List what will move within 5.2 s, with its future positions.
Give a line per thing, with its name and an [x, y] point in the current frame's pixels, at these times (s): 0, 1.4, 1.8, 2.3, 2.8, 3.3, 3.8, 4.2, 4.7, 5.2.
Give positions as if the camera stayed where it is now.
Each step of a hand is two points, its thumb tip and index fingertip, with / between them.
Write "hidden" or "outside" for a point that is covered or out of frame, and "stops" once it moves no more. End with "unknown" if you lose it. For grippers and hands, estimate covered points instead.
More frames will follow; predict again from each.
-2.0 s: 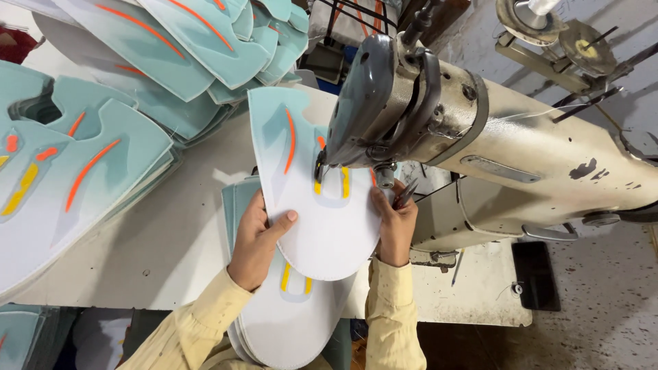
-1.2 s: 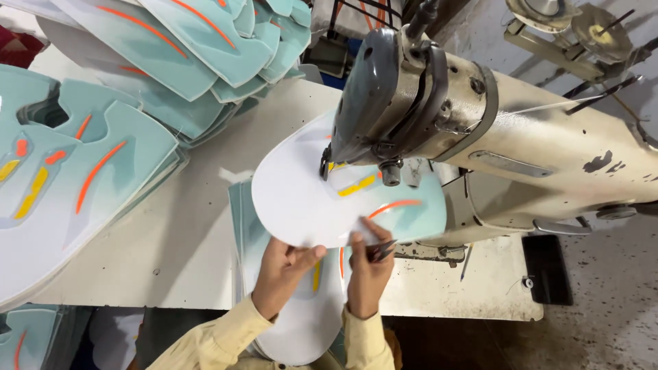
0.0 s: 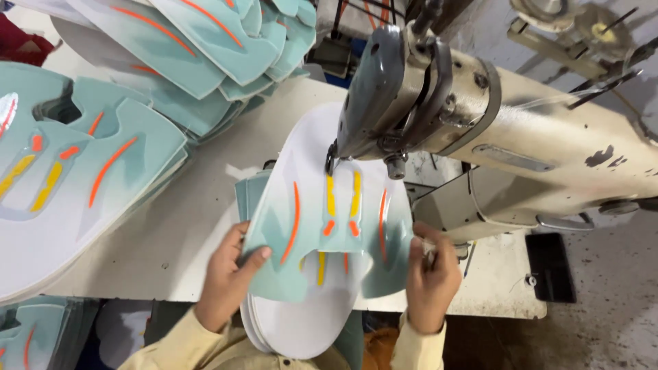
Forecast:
teal and white shoe upper: [337, 200] [324, 133] [324, 133] [324, 133] [324, 133] [324, 133] [349, 88] [308, 18] outside outside
teal and white shoe upper: [311, 286] [311, 286] [314, 259] [324, 244] [333, 215] [342, 199] [342, 199] [342, 199] [336, 200] [330, 195]
small metal thread snips: [429, 257] hidden [398, 276] [405, 256] [413, 222] hidden hidden hidden hidden [410, 204]
left hand: [268, 247]/[267, 225] [269, 285]/[243, 245] [273, 254]/[250, 211] [278, 235]/[282, 215] [290, 211]/[290, 192] [222, 156]/[204, 126] [302, 95]/[303, 66] [257, 45]/[251, 12] [262, 227]/[268, 205] [293, 227]/[295, 209]
right hand: [417, 237]/[421, 228] [349, 286]/[371, 265] [378, 267]/[387, 256] [376, 248]/[379, 233] [386, 216]/[385, 209] [467, 187]/[440, 188] [360, 140]/[355, 119] [372, 141]/[367, 126] [412, 231]/[404, 221] [375, 201]/[377, 188]

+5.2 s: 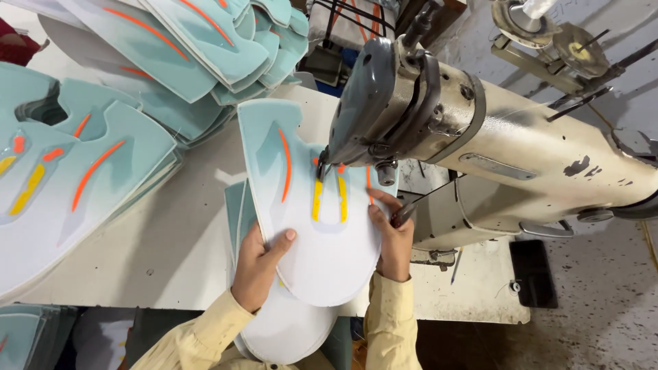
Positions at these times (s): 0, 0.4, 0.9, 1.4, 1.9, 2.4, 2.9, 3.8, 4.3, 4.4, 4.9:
teal and white shoe upper: [327, 203] [329, 184] [340, 174] [339, 185] [343, 192] [327, 202] [328, 166] [329, 148] stops
teal and white shoe upper: [283, 313] [283, 313] [283, 313] [283, 313] [283, 313] [283, 313] [283, 313] [310, 260] [319, 256] [325, 251] [332, 222]
small metal thread snips: [404, 213] [402, 190] [394, 226] [396, 233] [398, 239] [401, 246] [409, 200] [376, 278] [395, 276] [402, 263] [407, 230]
left hand: [291, 234]/[292, 216] [297, 200]/[296, 181] [283, 192]/[289, 180] [292, 221]/[296, 209] [308, 261]/[309, 233] [246, 224]/[248, 206] [255, 183]/[254, 169] [264, 274]/[235, 243] [274, 253]/[276, 228] [279, 247]/[280, 231] [290, 221]/[288, 208]
right hand: [371, 209]/[372, 196] [376, 185]/[377, 175] [368, 208]/[374, 197] [380, 257]/[373, 254] [338, 275]/[347, 249] [376, 239]/[376, 233] [385, 197]/[383, 193] [358, 278]/[350, 274] [367, 263]/[372, 249] [373, 255]/[377, 241] [380, 223]/[379, 212]

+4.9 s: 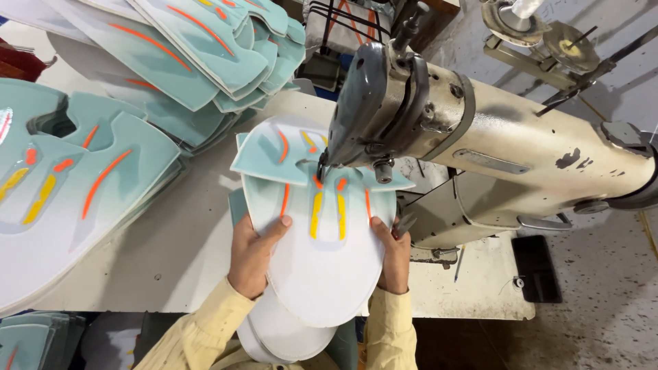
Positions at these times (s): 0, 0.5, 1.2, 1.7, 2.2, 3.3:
teal and white shoe upper: [311, 144] [311, 144] [297, 38] [215, 10] stops
teal and white shoe upper: [328, 220] [331, 205] [331, 205] [323, 205] [326, 187] [337, 180]
small metal thread snips: [403, 226] hidden hidden [399, 212] [398, 186] hidden
left hand: [287, 220]/[285, 208] [220, 131]/[221, 112] [254, 54]/[248, 23] [286, 248]/[282, 217] [292, 220]/[290, 200] [296, 216]/[300, 210]
right hand: [376, 220]/[375, 209] [436, 170]/[435, 169] [348, 132]/[353, 107] [367, 208]/[368, 194] [371, 186]/[372, 173] [369, 253]/[360, 245]

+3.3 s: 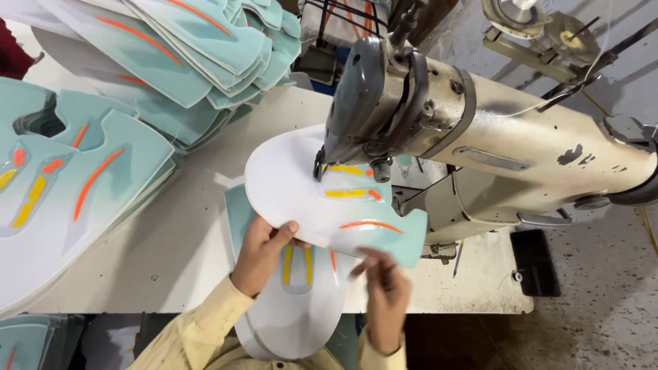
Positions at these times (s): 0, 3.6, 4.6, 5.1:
teal and white shoe upper: [335, 185] [325, 175] stops
left hand: [294, 222]/[298, 216] [324, 230]/[316, 215] [312, 232]/[304, 209] [285, 212]/[282, 188]

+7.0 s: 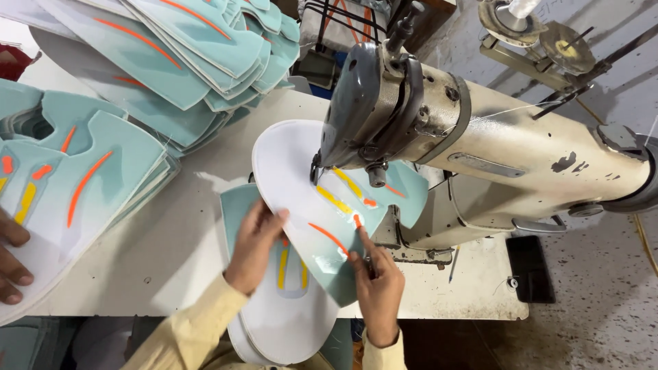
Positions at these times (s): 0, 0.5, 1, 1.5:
teal and white shoe upper: [334, 195] [329, 207] [326, 208] [322, 189]
small metal thread snips: hidden hidden [410, 252] [407, 230]
left hand: [284, 212]/[289, 197] [267, 254]/[266, 229] [257, 242]/[247, 218] [255, 201]/[248, 178]
right hand: [351, 253]/[362, 230] [345, 285]/[341, 270] [382, 245]/[385, 242] [384, 220]/[384, 223]

